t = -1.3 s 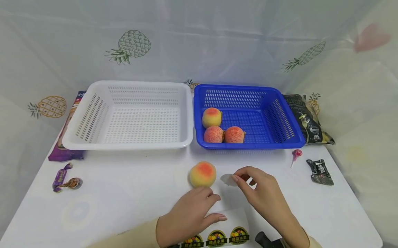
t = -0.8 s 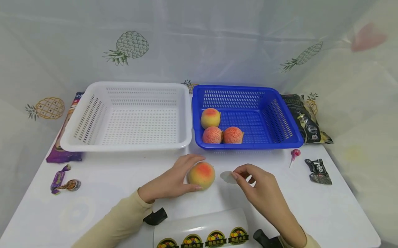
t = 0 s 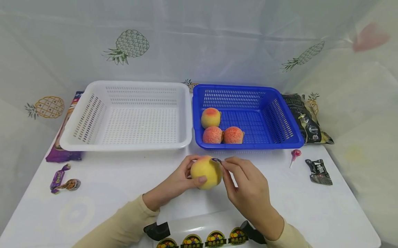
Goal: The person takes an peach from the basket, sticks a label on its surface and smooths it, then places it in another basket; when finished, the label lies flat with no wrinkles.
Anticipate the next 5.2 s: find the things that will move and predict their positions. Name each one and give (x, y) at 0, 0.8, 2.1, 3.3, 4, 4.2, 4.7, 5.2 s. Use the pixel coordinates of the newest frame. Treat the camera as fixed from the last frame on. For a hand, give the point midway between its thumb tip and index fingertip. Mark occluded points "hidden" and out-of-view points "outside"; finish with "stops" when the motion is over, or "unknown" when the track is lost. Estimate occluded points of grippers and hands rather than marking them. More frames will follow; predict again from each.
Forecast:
yellow-red peach: (206, 172) (202, 171) (203, 172) (208, 177) (213, 137) (227, 113) (235, 106) (238, 115)
black and gold fruit label sticker: (216, 161) (207, 167) (206, 172) (215, 178) (223, 139) (237, 116) (242, 109) hidden
left hand: (205, 169) (205, 163) (203, 161) (211, 172) (221, 137) (235, 113) (241, 104) (245, 115)
right hand: (225, 167) (212, 175) (209, 167) (230, 159) (294, 120) stops

